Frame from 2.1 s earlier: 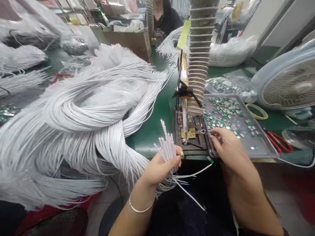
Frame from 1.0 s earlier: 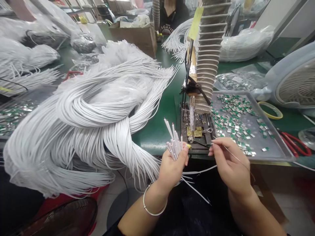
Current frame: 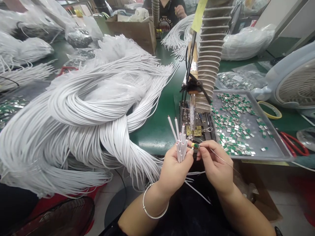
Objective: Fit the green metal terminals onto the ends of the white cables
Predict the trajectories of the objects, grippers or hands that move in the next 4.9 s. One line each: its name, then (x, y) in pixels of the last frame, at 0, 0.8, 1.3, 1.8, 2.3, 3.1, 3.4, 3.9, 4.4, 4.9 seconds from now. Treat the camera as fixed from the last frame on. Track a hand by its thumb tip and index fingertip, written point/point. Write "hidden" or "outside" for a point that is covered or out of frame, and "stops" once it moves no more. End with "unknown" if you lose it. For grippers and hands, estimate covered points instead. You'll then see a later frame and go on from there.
bunch of white cables: (181, 147) (179, 140) (179, 138) (179, 138) (180, 138) (180, 137) (180, 138) (185, 146) (182, 145) (180, 140)
thin solder wire: (219, 157) (216, 161) (215, 159) (214, 159) (214, 159) (214, 160) (214, 160) (216, 159) (215, 162) (217, 156)
green metal terminal: (196, 146) (195, 141) (195, 139) (195, 138) (196, 139) (196, 138) (195, 139) (197, 148) (196, 148) (193, 141)
left hand: (193, 149)/(194, 149) (192, 145)/(192, 145) (191, 143)/(191, 144) (191, 142)/(192, 141) (192, 142)/(192, 142) (192, 141)/(192, 140) (192, 142)/(193, 141) (196, 152)/(195, 156) (195, 151)/(193, 156) (192, 146)/(191, 149)

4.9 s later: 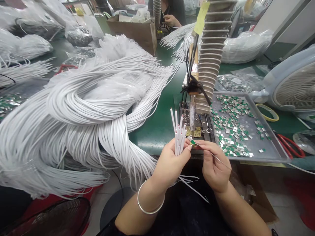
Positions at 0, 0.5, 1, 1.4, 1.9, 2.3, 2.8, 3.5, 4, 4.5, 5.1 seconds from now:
bunch of white cables: (180, 140) (179, 135) (178, 135) (181, 140) (173, 147) (168, 144) (174, 147) stops
thin solder wire: (216, 157) (213, 153) (212, 154) (214, 158) (219, 166) (199, 180) (195, 179) (235, 163) (235, 145) stops
green metal terminal: (192, 142) (190, 136) (190, 136) (192, 141) (196, 153) hidden hidden hidden hidden hidden hidden
left hand: (191, 147)/(190, 149) (190, 142)/(189, 144) (190, 142)/(189, 145) (191, 146)/(190, 149) (188, 150)/(192, 154) (181, 144)/(181, 150) (183, 160)/(180, 153) (182, 156)/(185, 153) (184, 155)/(186, 154) (183, 154)/(185, 153) (185, 156)/(186, 156)
right hand: (205, 152)/(198, 149) (202, 148)/(196, 144) (201, 147)/(195, 143) (202, 150)/(196, 147) (206, 159)/(198, 155) (184, 170)/(180, 167) (180, 168)/(177, 162) (220, 151)/(215, 147) (220, 136)/(216, 137) (220, 136)/(216, 136) (223, 135)/(218, 131)

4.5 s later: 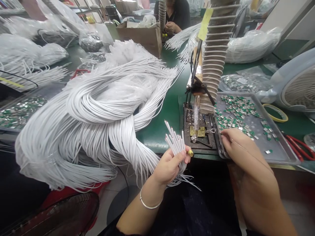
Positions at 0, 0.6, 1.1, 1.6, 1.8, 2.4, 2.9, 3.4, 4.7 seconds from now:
bunch of white cables: (177, 144) (177, 147) (177, 148) (179, 150) (180, 151) (182, 153) (182, 152) (184, 154) (181, 145)
thin solder wire: (240, 146) (242, 144) (241, 152) (220, 159) (215, 161) (219, 162) (216, 160) (217, 161) (220, 160)
green metal terminal: hidden (223, 133) (219, 144) (197, 151) (194, 153) (197, 156) (195, 156) (197, 156) (196, 145)
left hand: (187, 152)/(189, 152) (189, 154)/(190, 154) (191, 149)/(190, 153) (193, 151)/(193, 153) (193, 153)/(192, 150) (196, 157)/(194, 160) (195, 156)/(193, 158) (197, 158)/(194, 161) (193, 146)/(192, 146)
right hand: (224, 136)/(220, 136) (228, 135)/(222, 131) (224, 148)/(222, 144) (202, 151)/(199, 154) (198, 154)/(193, 153) (200, 155)/(199, 161) (198, 155)/(195, 158) (199, 155)/(199, 162) (213, 157)/(215, 143)

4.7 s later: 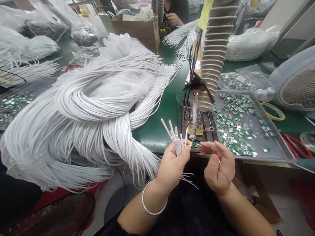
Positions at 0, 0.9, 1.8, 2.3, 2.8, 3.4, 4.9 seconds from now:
bunch of white cables: (179, 144) (181, 136) (181, 137) (178, 142) (178, 142) (179, 135) (180, 143)
thin solder wire: (219, 159) (216, 157) (215, 158) (211, 156) (213, 160) (214, 152) (217, 158)
green metal terminal: (194, 144) (197, 137) (197, 137) (195, 144) (194, 143) (192, 135) (194, 143)
left hand: (191, 145)/(190, 145) (194, 138)/(193, 139) (195, 138)/(193, 138) (192, 144)/(190, 145) (193, 146)/(191, 147) (192, 139)/(191, 138) (191, 146)/(192, 148)
right hand: (212, 156)/(214, 142) (204, 147)/(198, 143) (203, 147)/(197, 142) (202, 148)/(196, 142) (204, 150)/(195, 142) (203, 146)/(197, 143) (205, 151)/(199, 146)

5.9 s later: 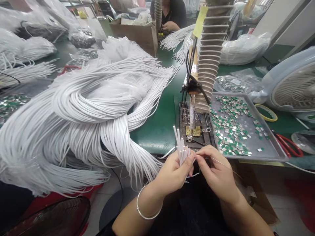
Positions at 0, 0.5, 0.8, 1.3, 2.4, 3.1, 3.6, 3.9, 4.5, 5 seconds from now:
bunch of white cables: (183, 153) (184, 153) (182, 151) (180, 148) (180, 147) (181, 148) (179, 144) (178, 140) (177, 137) (177, 136)
thin solder wire: (218, 161) (239, 146) (237, 139) (236, 140) (218, 151) (217, 148) (220, 157) (219, 158) (214, 158) (214, 157)
green metal terminal: hidden hidden hidden (217, 133) (198, 145) (197, 147) (194, 144) (194, 141) (194, 139) (194, 137)
left hand: (196, 155)/(196, 168) (198, 156)/(194, 159) (195, 154)/(191, 156) (191, 149)/(189, 153) (192, 148)/(194, 149) (193, 149)/(195, 149) (191, 145)/(191, 146) (193, 143)/(190, 143) (192, 140)/(190, 140) (193, 139)/(190, 138)
right hand: (198, 156)/(196, 159) (222, 140)/(218, 140) (221, 136)/(219, 135) (220, 137)/(218, 135) (200, 149)/(198, 147) (200, 147)/(198, 146) (207, 151)/(200, 141) (209, 153)/(204, 145) (203, 150)/(196, 145) (202, 149)/(196, 144)

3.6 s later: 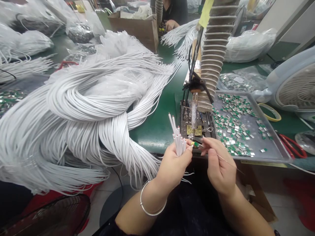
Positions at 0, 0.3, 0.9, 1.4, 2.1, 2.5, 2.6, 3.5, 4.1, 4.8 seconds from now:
bunch of white cables: (180, 144) (179, 140) (178, 137) (178, 136) (178, 137) (178, 137) (178, 137) (179, 139) (177, 144) (178, 139)
thin solder wire: (222, 158) (221, 160) (217, 159) (217, 158) (216, 159) (214, 158) (214, 158) (216, 159) (214, 159) (218, 154)
green metal terminal: (196, 144) (195, 141) (196, 139) (196, 138) (196, 138) (196, 138) (196, 138) (196, 139) (195, 149) (194, 140)
left hand: (193, 145)/(192, 146) (194, 143)/(191, 143) (194, 140)/(191, 140) (195, 139)/(191, 138) (194, 140)/(192, 140) (192, 140)/(192, 139) (191, 140)/(191, 139) (192, 141)/(192, 142) (191, 150)/(191, 154) (193, 145)/(193, 150)
right hand: (209, 151)/(202, 141) (211, 154)/(207, 146) (205, 150)/(198, 145) (204, 149)/(198, 145) (203, 150)/(197, 145) (203, 149)/(196, 144) (202, 148)/(196, 143) (204, 150)/(199, 145) (202, 151)/(197, 150) (209, 151)/(206, 145)

